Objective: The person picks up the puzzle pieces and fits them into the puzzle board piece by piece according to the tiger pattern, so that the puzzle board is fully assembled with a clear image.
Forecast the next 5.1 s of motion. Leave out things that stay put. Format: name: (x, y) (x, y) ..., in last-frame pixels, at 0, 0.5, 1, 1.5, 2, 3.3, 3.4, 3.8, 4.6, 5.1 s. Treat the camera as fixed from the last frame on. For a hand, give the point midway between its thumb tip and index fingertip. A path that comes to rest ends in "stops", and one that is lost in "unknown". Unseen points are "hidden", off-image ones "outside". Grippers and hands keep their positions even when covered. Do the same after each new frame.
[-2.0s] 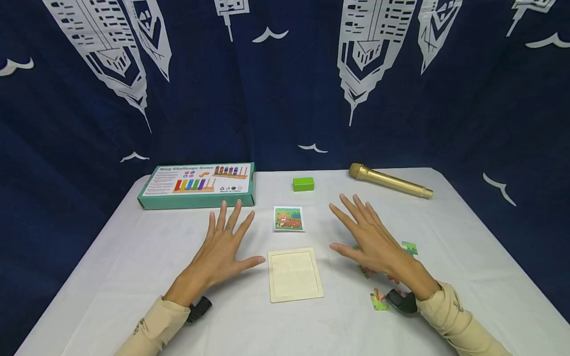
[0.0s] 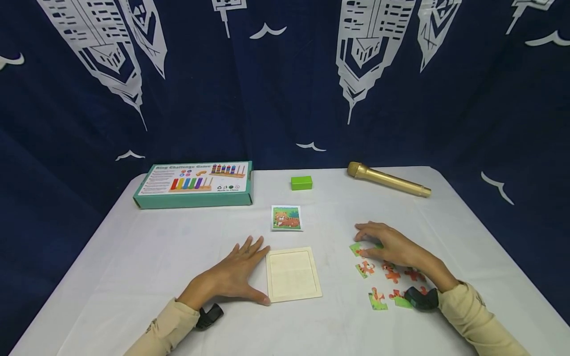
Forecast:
green and orange corner puzzle piece: (358, 250) (359, 251) (359, 250) (346, 240) (313, 246) (283, 255) (282, 256) (279, 258) stops
right hand: (365, 250) (367, 251) (366, 246) (352, 236) (323, 239) (295, 251) (293, 251) stops

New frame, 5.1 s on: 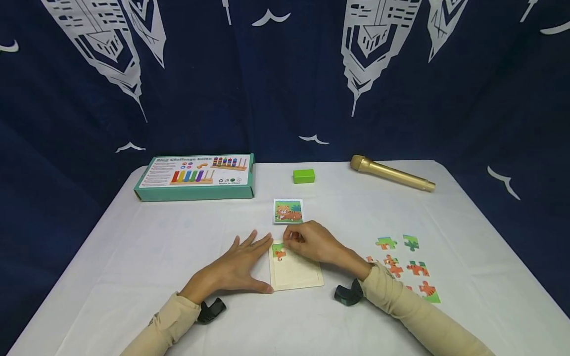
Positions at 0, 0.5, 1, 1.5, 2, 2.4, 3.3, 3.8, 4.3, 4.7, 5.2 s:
green and orange edge puzzle piece: (387, 243) (387, 243) (387, 243) (387, 243) (387, 243) (388, 244) (383, 231) (357, 227) (332, 228) (318, 234) (307, 238)
right hand: (292, 243) (323, 235) (367, 231) (389, 241) (391, 246) (393, 246) (387, 231) (362, 229) (338, 229) (323, 236) (312, 241)

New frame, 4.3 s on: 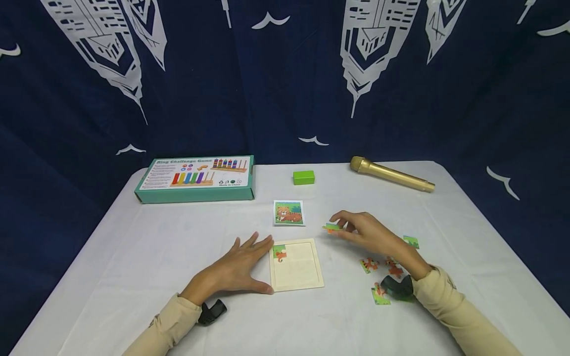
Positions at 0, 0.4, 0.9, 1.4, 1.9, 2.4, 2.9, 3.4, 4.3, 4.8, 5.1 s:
green and orange edge puzzle piece: (332, 228) (318, 235) (307, 239) (299, 243) (294, 248) stops
right hand: (338, 229) (323, 237) (312, 242) (302, 246) (300, 250) (296, 251) (296, 251) (296, 251) (296, 251) (303, 238) (329, 224)

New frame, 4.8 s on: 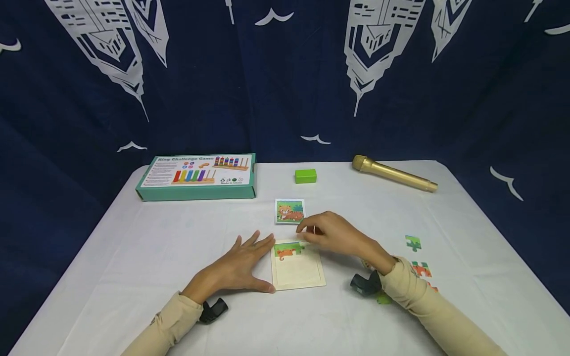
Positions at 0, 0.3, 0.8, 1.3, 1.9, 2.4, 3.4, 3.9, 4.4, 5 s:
green and teal corner puzzle piece: (413, 242) (413, 242) (413, 242) (413, 242) (413, 242) (414, 243) (410, 242) (385, 231) (353, 225) (330, 226)
right hand: (305, 237) (332, 223) (378, 221) (416, 227) (420, 241) (420, 245) (416, 241) (391, 230) (361, 226) (340, 226)

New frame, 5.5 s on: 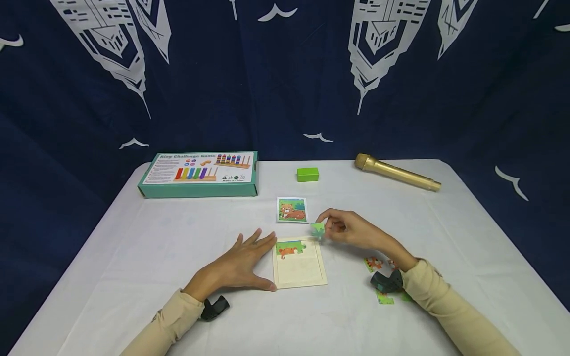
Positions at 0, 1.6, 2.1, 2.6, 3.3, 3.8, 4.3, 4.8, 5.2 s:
green and teal corner puzzle piece: (318, 230) (308, 245) stops
right hand: (328, 231) (318, 247) (317, 248) (318, 250) (326, 241) (357, 239) (375, 246) (376, 266) (378, 266)

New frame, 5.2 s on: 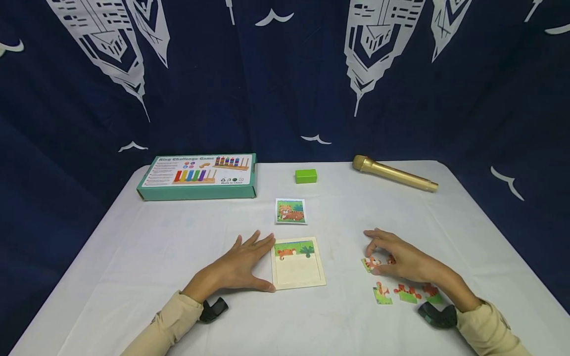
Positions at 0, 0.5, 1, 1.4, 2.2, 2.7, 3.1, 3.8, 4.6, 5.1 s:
tiger face puzzle piece with green edge: (371, 264) (371, 259) (376, 246) (379, 241) (361, 234) (342, 231) (333, 234) (317, 236) (296, 249) (288, 256)
right hand: (376, 266) (376, 262) (381, 247) (381, 242) (364, 234) (346, 235) (341, 234) (328, 237) (305, 250) (296, 257)

